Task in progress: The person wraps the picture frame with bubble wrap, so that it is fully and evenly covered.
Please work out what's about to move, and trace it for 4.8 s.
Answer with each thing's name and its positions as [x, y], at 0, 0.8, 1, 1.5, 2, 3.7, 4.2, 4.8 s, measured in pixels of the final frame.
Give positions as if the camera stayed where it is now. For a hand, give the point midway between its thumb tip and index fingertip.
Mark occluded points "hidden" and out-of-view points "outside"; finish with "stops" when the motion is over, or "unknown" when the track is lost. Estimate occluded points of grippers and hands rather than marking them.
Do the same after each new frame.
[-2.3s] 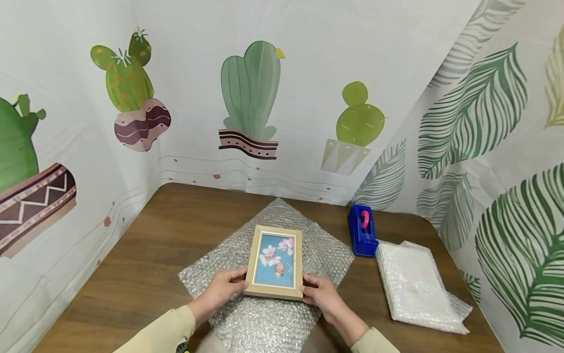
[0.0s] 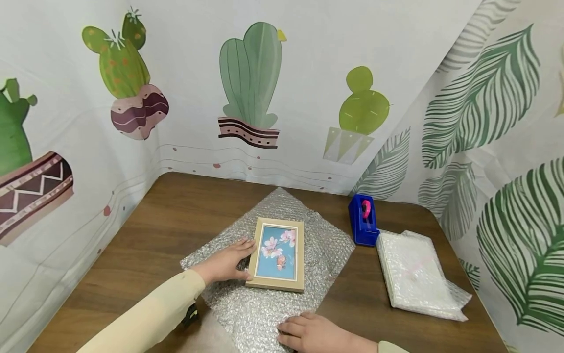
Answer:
clear bubble wrap sheet: [270, 270] [270, 269] [270, 269] [271, 254] [272, 248] stops
left hand: [254, 264] [255, 262] [255, 260] [257, 258] [256, 256] [238, 261] [278, 272] unknown
right hand: [282, 349] [278, 346] [280, 333] [281, 289] [285, 258] [285, 249] stops

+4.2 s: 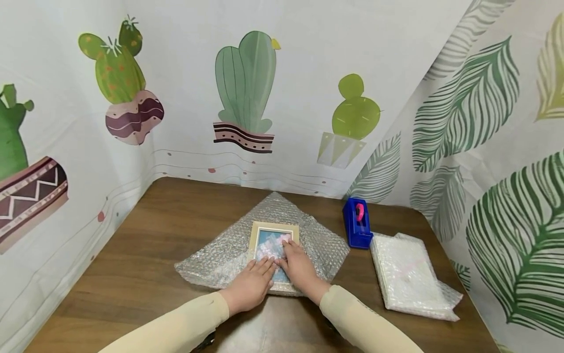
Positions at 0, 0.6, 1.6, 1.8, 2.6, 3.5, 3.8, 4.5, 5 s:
right hand: [281, 252] [281, 251] [302, 211] [303, 213] [289, 207] [277, 229] [272, 245] [275, 256] [275, 259]

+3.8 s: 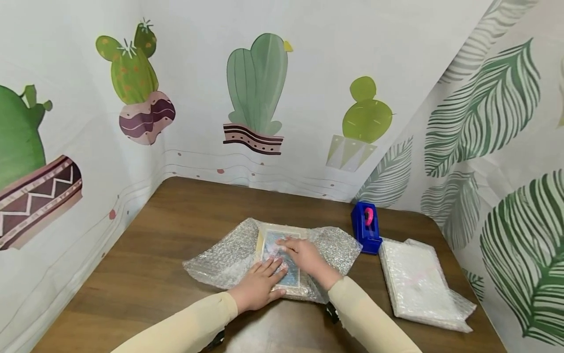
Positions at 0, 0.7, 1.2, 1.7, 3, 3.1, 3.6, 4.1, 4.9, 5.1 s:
clear bubble wrap sheet: [276, 260] [276, 259] [276, 260] [276, 260] [275, 261] [275, 261] [275, 262] [275, 261] [265, 261] [264, 260]
right hand: [279, 247] [282, 258] [282, 262] [286, 260] [329, 235] [330, 237] [331, 240] [330, 233] [300, 224] [293, 228]

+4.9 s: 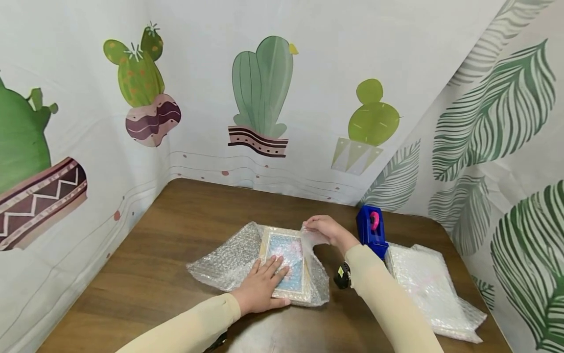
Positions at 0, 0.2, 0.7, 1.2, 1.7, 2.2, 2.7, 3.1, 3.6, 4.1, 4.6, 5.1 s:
right hand: [305, 227] [298, 231] [294, 237] [289, 242] [307, 264] [314, 293] [301, 290] [300, 281] [305, 272] [307, 303] stops

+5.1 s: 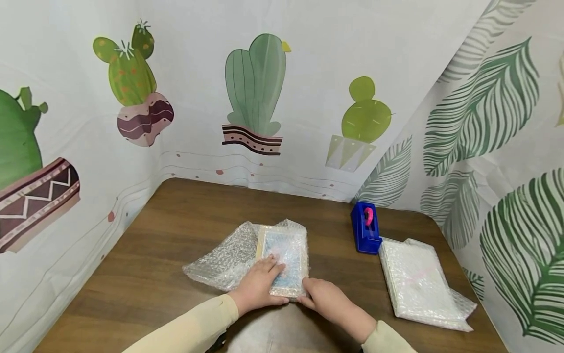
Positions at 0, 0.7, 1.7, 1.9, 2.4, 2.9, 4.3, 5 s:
right hand: [305, 299] [313, 289] [310, 301] [310, 300] [315, 299] [314, 297] [282, 245] [290, 242]

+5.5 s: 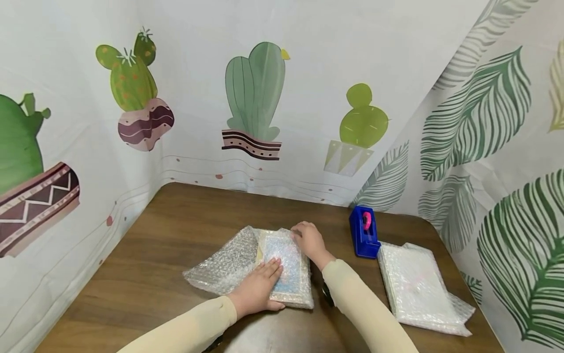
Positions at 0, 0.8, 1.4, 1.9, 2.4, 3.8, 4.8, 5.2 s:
clear bubble wrap sheet: [262, 267] [262, 268] [262, 267] [261, 267] [260, 267] [261, 264] [281, 266] [281, 266]
left hand: [284, 288] [284, 288] [284, 288] [269, 290] [233, 296] unknown
right hand: [292, 233] [291, 233] [288, 244] [285, 247] [285, 247] [285, 246] [286, 248] [289, 240]

